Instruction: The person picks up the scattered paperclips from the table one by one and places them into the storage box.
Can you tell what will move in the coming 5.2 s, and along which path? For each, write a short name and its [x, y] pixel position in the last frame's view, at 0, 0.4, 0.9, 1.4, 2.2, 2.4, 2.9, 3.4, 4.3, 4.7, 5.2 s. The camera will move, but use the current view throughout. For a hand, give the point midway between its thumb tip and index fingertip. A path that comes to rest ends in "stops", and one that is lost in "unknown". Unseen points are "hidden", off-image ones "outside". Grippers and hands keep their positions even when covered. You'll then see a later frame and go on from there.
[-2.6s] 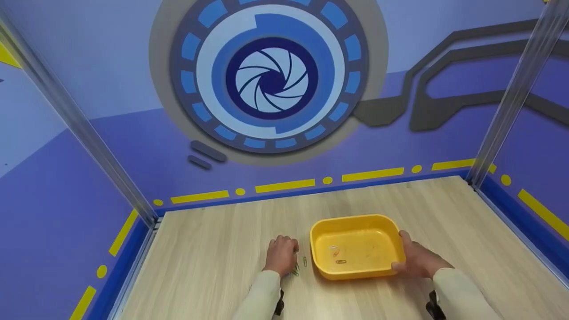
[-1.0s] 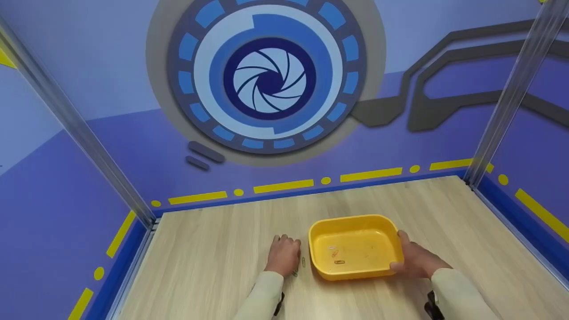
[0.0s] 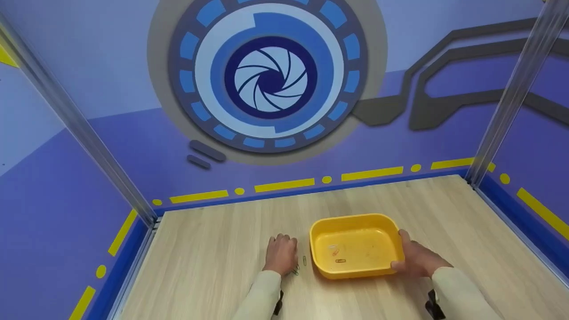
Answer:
pale paperclip: hidden hidden hidden [300, 242] [312, 241] [313, 240] [321, 242] [326, 246] [332, 249] stops
left hand: [298, 251] [298, 252] [298, 249] [303, 243] [314, 241] [316, 241] [325, 243] [330, 248] [313, 245] [304, 246] [293, 250]

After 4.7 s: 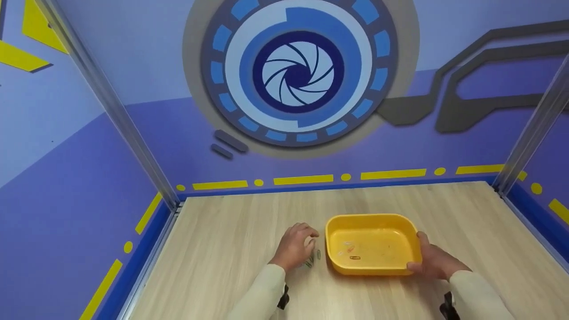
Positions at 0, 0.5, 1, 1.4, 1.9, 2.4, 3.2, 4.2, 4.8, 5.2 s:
left hand: [320, 240] [309, 243] [301, 249] [296, 253] [295, 258] [293, 263] [293, 265] [292, 265] [292, 262] [292, 260]

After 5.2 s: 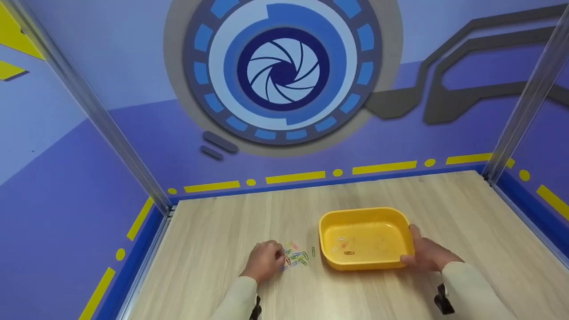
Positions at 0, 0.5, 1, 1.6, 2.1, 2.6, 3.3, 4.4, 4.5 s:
red paperclip: [284, 255] [285, 252] [290, 247] [294, 243] [300, 240] [307, 236] [316, 235] [327, 234] [328, 234]
left hand: [287, 259] [289, 256] [294, 251] [300, 247] [305, 244] [312, 241] [321, 238] [332, 237] [333, 237]

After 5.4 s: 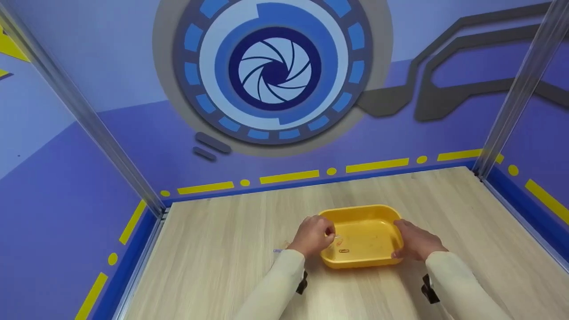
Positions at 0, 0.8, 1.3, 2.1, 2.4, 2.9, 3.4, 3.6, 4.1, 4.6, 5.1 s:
green paperclip: hidden hidden hidden hidden [293, 255] [296, 254] [298, 254] [297, 254] [298, 253] [300, 249] [304, 244]

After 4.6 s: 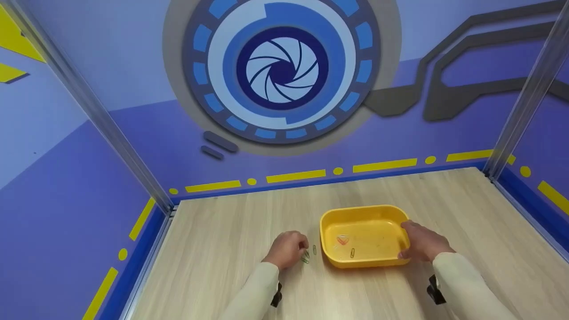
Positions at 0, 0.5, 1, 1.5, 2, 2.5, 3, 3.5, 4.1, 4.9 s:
green paperclip: [306, 248] [310, 243] [318, 236] [331, 235] [337, 238] [340, 242] [340, 248] [339, 254] stops
left hand: [309, 251] [313, 245] [323, 239] [335, 238] [340, 240] [344, 243] unknown

